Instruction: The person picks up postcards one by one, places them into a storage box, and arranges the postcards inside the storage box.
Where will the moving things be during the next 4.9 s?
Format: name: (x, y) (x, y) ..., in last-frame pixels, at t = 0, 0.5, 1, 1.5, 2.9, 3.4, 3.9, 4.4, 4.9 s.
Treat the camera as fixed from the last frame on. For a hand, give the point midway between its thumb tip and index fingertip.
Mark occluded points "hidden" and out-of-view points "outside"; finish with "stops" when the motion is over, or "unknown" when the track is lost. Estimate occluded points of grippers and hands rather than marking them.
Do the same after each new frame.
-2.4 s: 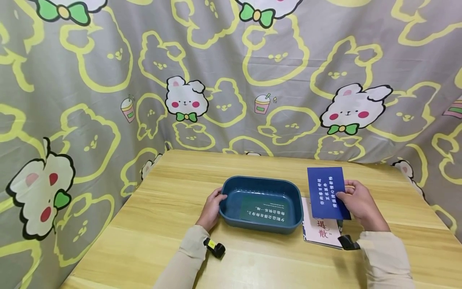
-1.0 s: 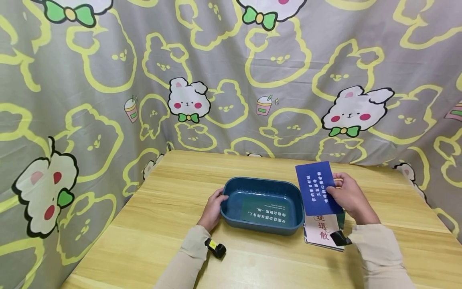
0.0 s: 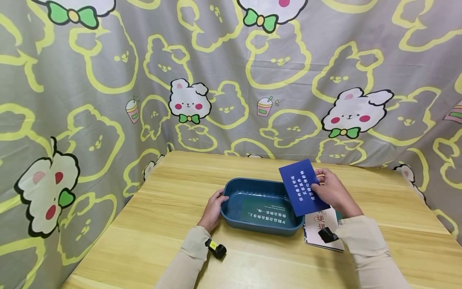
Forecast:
blue postcard with three lines of small white text: (304, 187) (297, 188) (290, 189) (285, 191) (274, 199) (271, 204) (269, 206) (267, 206) (267, 212)
right hand: (315, 180) (307, 180) (300, 181) (292, 182) (276, 189) (270, 194) (267, 198) (265, 199) (292, 182)

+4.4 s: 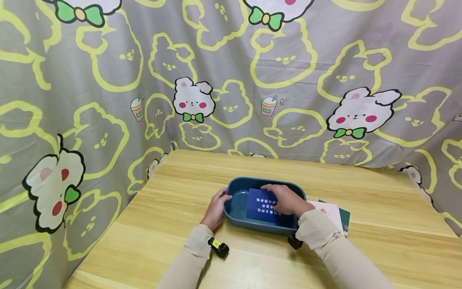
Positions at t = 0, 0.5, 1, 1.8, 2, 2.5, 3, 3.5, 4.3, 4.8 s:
pink postcard with red characters: (329, 214) (329, 214) (329, 214) (335, 214) (336, 208) (337, 200) (336, 195) (333, 193) (329, 187) (324, 185)
right hand: (269, 199) (296, 182) unknown

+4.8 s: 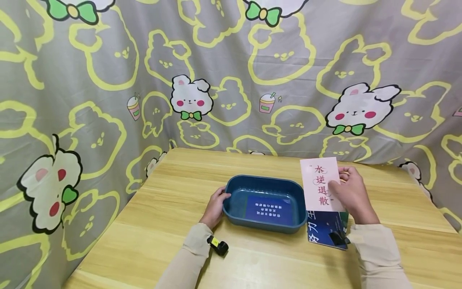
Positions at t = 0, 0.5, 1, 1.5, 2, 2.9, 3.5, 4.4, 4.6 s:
pink postcard with red characters: (322, 184) (316, 183) (308, 182) (302, 182) (293, 183) (282, 187) (275, 193) (270, 203) (270, 204)
right hand: (336, 177) (329, 176) (321, 173) (313, 173) (303, 173) (289, 176) (278, 181) (267, 193) (267, 195)

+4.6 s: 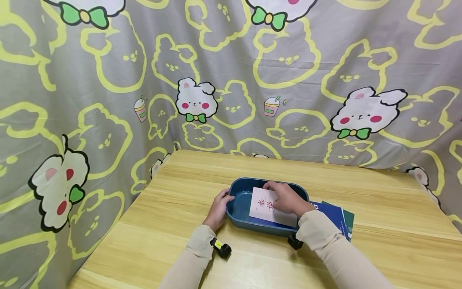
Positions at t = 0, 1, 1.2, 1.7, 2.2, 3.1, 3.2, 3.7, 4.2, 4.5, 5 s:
blue postcard with large white characters: (331, 215) (331, 215) (331, 215) (329, 220) (335, 209) (335, 195) (335, 194) (334, 191) (331, 188) (332, 188) (327, 187)
right hand: (270, 198) (331, 184) (335, 203) (338, 220) (345, 209) (350, 195) (350, 194) (350, 190) (347, 187) (347, 185) (343, 185)

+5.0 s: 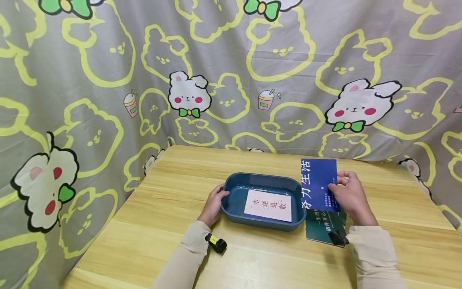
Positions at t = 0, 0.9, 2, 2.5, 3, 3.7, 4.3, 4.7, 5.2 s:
blue postcard with large white characters: (320, 185) (312, 184) (296, 185) (289, 186) (283, 188) (276, 192) (272, 197) (271, 200) (270, 202)
right hand: (337, 179) (328, 178) (309, 176) (300, 177) (293, 178) (284, 181) (276, 186) (270, 190) (267, 195)

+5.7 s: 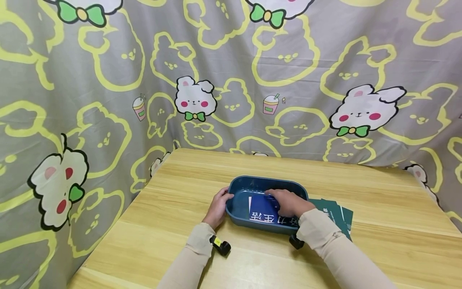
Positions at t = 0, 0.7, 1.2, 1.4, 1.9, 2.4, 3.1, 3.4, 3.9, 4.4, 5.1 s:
dark green postcard with two lines of white text: (329, 212) (329, 212) (329, 212) (329, 218) (338, 211) (337, 197) (336, 190) (337, 187) (332, 184) (326, 183) (318, 185)
right hand: (272, 204) (282, 191) (329, 201) (333, 215) (349, 205) (351, 195) (352, 186) (352, 183) (348, 179) (339, 178) (330, 179)

